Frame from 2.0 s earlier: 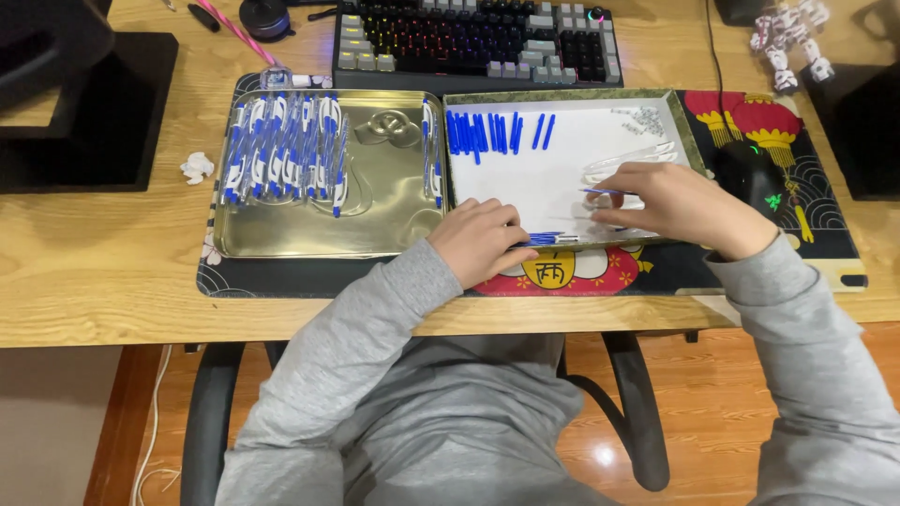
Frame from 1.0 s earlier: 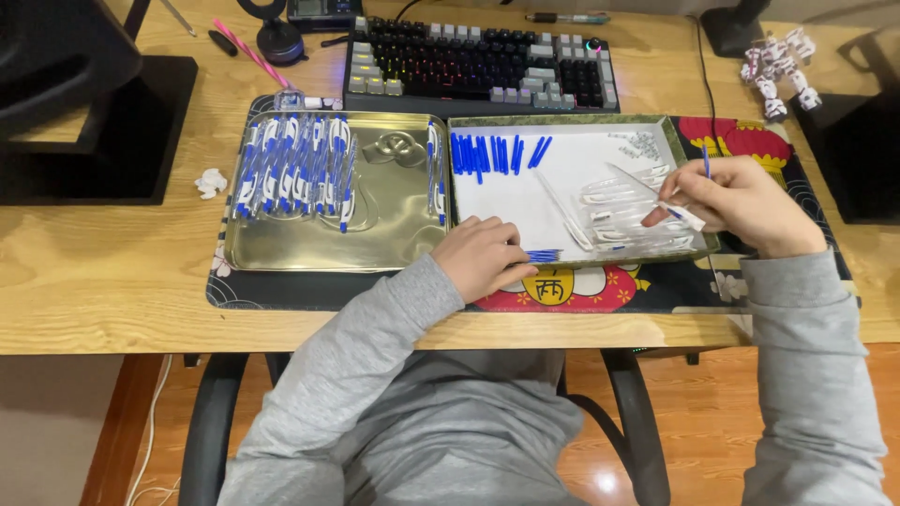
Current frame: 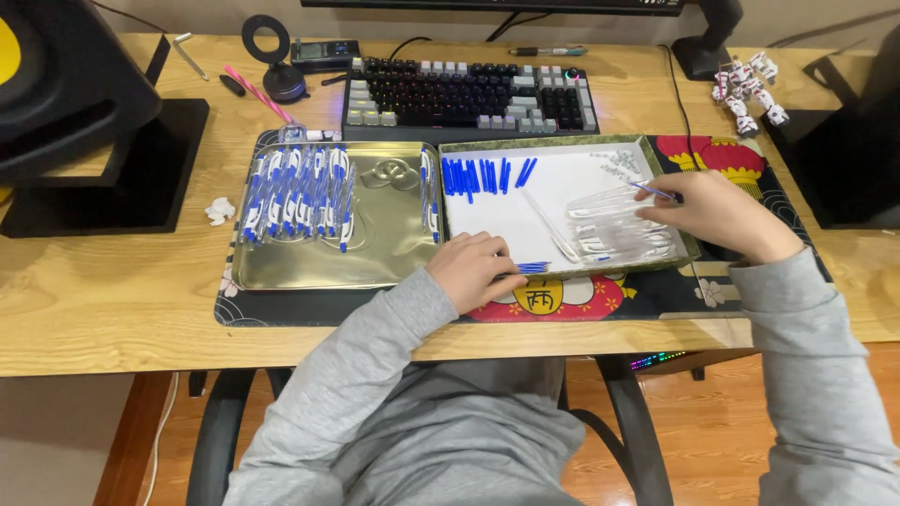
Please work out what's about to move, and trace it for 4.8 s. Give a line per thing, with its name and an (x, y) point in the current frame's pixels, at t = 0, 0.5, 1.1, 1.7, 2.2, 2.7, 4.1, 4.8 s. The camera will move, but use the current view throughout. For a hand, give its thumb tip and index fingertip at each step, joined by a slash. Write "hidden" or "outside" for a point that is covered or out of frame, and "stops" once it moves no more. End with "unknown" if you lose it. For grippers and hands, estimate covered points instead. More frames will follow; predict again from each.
thin blue ink refill: (655, 193) (525, 198) (555, 144) (618, 191) (597, 158) (562, 165) (530, 198) (508, 223)
empty clear pen barrel: (548, 225) (555, 234) (545, 149) (599, 200) (596, 201) hidden hidden hidden
clear pen with white clip: (349, 207) (349, 207) (349, 207) (349, 207) (349, 207) hidden (440, 183) (446, 185)
left hand: (522, 282)/(512, 276) (518, 277)/(510, 272) (520, 279)/(508, 273) (524, 282)/(513, 268) (446, 208)/(449, 197) (377, 204)/(376, 199) (422, 175)/(428, 165) (442, 187)/(448, 180)
right hand: (640, 214)/(641, 206) (529, 213)/(543, 209) (543, 154)/(542, 151) (611, 214)/(610, 206) (579, 163)/(577, 174) (548, 171)/(547, 169) (486, 215)/(480, 196) (476, 206)/(456, 191)

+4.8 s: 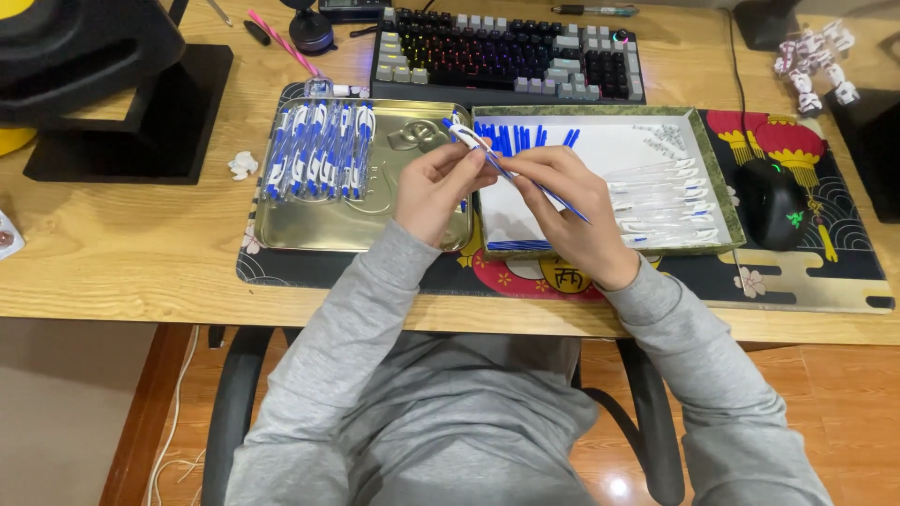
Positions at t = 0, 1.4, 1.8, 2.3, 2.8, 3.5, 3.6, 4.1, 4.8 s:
thin blue ink refill: (554, 197) (576, 164) (569, 166) (604, 139) (633, 134) (535, 138) (539, 138) (558, 137) (569, 194)
clear pen with white clip: (485, 152) (508, 189) (510, 193) (500, 189) (510, 189) (464, 151) (468, 151) (477, 158) (507, 175)
blue pen plunger: hidden hidden hidden (546, 162) (554, 156) (536, 147) (545, 148) (557, 141) (556, 140)
left hand: (481, 153)/(486, 147) (508, 186)/(499, 168) (516, 188)/(510, 164) (510, 184)/(508, 165) (519, 196)/(520, 174) (466, 155)/(478, 144) (470, 157)/(480, 144) (480, 157)/(490, 148) (500, 170)/(490, 141)
right hand: (519, 176)/(499, 158) (545, 160)/(514, 169) (548, 158)/(512, 191) (598, 129)/(555, 166) (577, 135)/(565, 132) (541, 148)/(542, 142) (536, 151)/(539, 139) (555, 157)/(568, 154) (542, 219)/(522, 196)

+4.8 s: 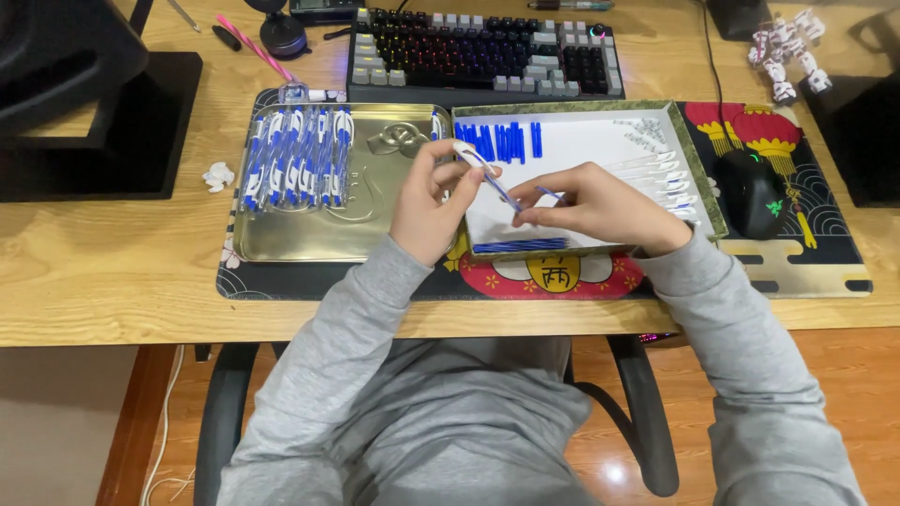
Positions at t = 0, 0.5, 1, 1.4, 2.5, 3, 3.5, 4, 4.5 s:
thin blue ink refill: (551, 194) (569, 151) (635, 93) (596, 127) (680, 119) (658, 169) (649, 165) (618, 140) (569, 136)
clear pen with white clip: (488, 177) (530, 165) (605, 77) (575, 97) (659, 107) (654, 173) (635, 186) hidden hidden
thin blue ink refill: hidden hidden (509, 188) (519, 195) (520, 241) stops
left hand: (481, 172)/(469, 143) (513, 211)/(510, 202) (507, 211)/(507, 204) (508, 216)/(513, 205) (521, 237)/(504, 251) (520, 238)/(505, 249) (497, 202)/(493, 201) (356, 189)/(366, 174) (350, 171)/(352, 174)
right hand: (525, 220)/(504, 197) (528, 183)/(529, 175) (592, 93)/(588, 96) (549, 141)/(547, 143) (673, 133)/(674, 111) (673, 191)/(682, 192) (643, 195)/(644, 173) (604, 159)/(596, 154) (577, 143)/(568, 138)

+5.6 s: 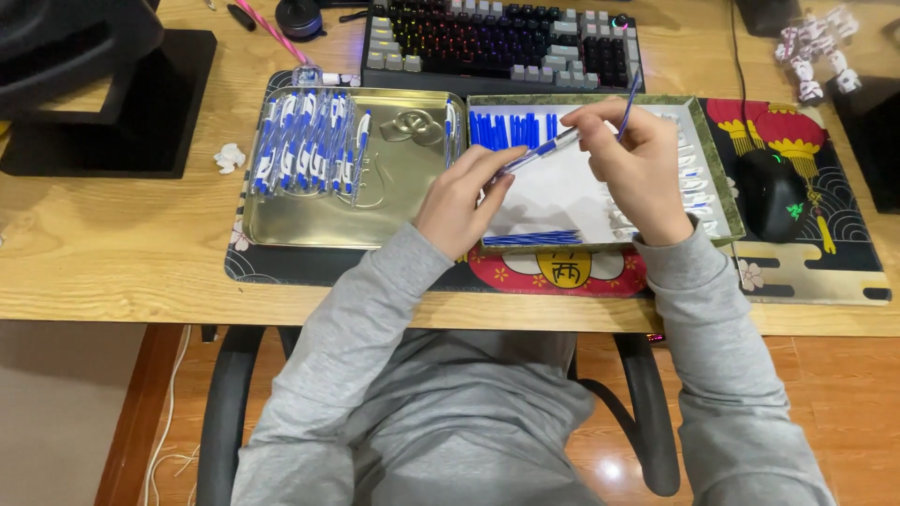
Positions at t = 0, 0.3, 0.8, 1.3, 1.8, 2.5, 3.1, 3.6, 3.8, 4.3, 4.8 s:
thin blue ink refill: (629, 105) (583, 113) (555, 183) (576, 159) (629, 108) (628, 68) (532, 142) (561, 125) (556, 127) (538, 152) (635, 87)
clear pen with white clip: (534, 153) (530, 163) (500, 158) (505, 156) (511, 173) (520, 188) (496, 174) (498, 175) (499, 177) (502, 170) (553, 152)
blue pen plunger: hidden hidden (486, 97) (479, 106) (520, 115) (563, 79) (551, 113) (544, 133) stops
left hand: (509, 175)/(522, 151) (521, 166)/(536, 155) (485, 139)/(496, 130) (492, 146)/(497, 133) (516, 167)/(511, 155) (525, 176)/(536, 175) (498, 158)/(506, 150) (500, 157)/(507, 153) (500, 159)/(507, 153) (494, 160)/(482, 137) (527, 187)/(521, 185)
right hand: (585, 115)/(570, 117) (571, 122)/(542, 107) (522, 159)/(503, 133) (537, 149)/(513, 140) (607, 105)/(568, 96) (586, 68)/(572, 63) (529, 145)/(522, 132) (560, 140)/(569, 142) (551, 141)/(560, 142) (521, 162)/(522, 183) (583, 128)/(575, 123)

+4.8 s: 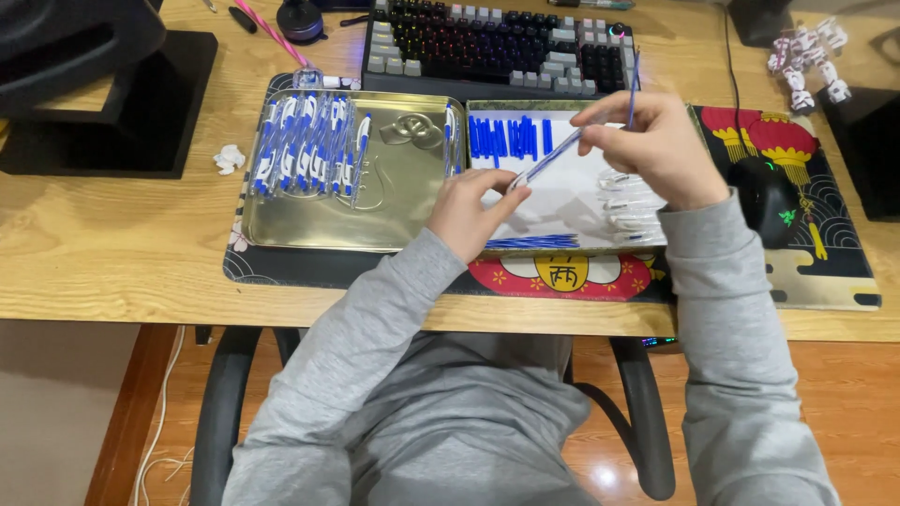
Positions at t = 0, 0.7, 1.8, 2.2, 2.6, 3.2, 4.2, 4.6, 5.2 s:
thin blue ink refill: (633, 93) (598, 100) (669, 107) (696, 99) (686, 148) (698, 144) (596, 142) (576, 140) (567, 178)
clear pen with white clip: (551, 156) (586, 111) (674, 105) (686, 88) (645, 165) (646, 173) hidden hidden hidden
thin blue ink refill: hidden (518, 183) (534, 238) (534, 237) (535, 238) (536, 237) (525, 238) (525, 238) hidden
clear pen with white clip: (359, 160) (359, 160) (359, 160) (359, 160) (359, 160) (359, 160) (363, 153) (449, 143) (508, 149)
blue pen plunger: hidden hidden hidden hidden hidden hidden (379, 132) (439, 91) (480, 99)
left hand: (526, 190)/(520, 188) (517, 204)/(520, 196) (539, 231)/(513, 248) (537, 227)/(507, 248) (537, 227)/(512, 242) (537, 228)/(511, 244) (362, 156)/(362, 154) (453, 145)/(447, 116) (506, 141)/(505, 127)
right hand: (581, 133)/(573, 128) (588, 117)/(571, 121) (675, 128)/(696, 142) (710, 127)/(719, 133) (672, 175)/(667, 175) (670, 175)/(677, 172) (579, 158)/(571, 161) (546, 141)/(527, 138) (533, 152)/(511, 135)

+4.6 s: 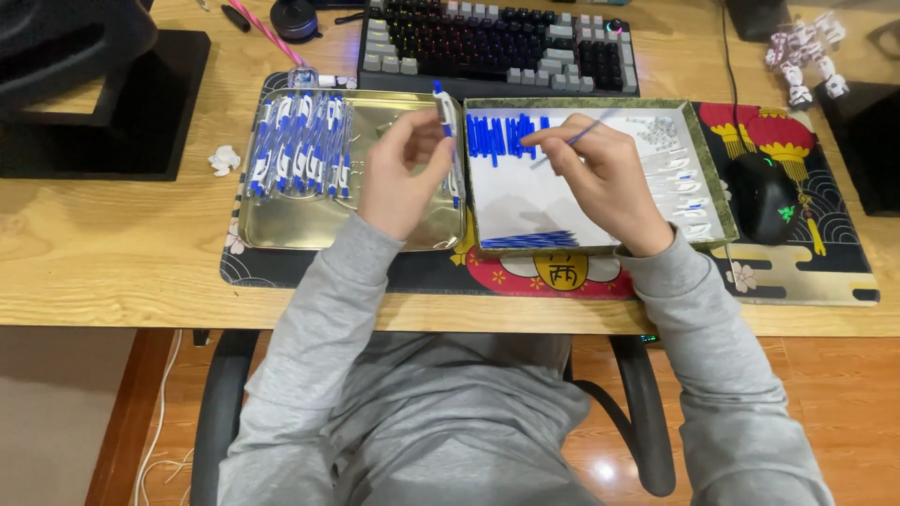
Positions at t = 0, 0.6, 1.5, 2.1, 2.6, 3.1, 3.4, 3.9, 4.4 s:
thin blue ink refill: (577, 136) (568, 175) (604, 116) (656, 115) (576, 117) (523, 106) (521, 146) (594, 130) (552, 143)
clear pen with white clip: (449, 141) (508, 146) (521, 156) (527, 174) (462, 125) (483, 133) (487, 144) (517, 144) (514, 138)
blue pen plunger: (437, 87) (479, 96) (551, 122) (574, 135) (539, 130) (507, 164) (507, 164) (507, 164) hidden
left hand: (452, 142)/(445, 113) (506, 138)/(504, 124) (527, 168)/(520, 159) (530, 181)/(536, 171) (465, 129)/(470, 123) (484, 145)/(483, 136) (487, 151)/(479, 120) (464, 131)/(467, 117) (517, 185)/(520, 165)
right hand: (546, 138)/(527, 135) (533, 148)/(511, 132) (578, 123)/(551, 128) (594, 117)/(582, 119) (547, 134)/(535, 133) (517, 121)/(511, 112) (502, 156)/(484, 142) (555, 162)/(537, 135) (509, 164)/(506, 145)

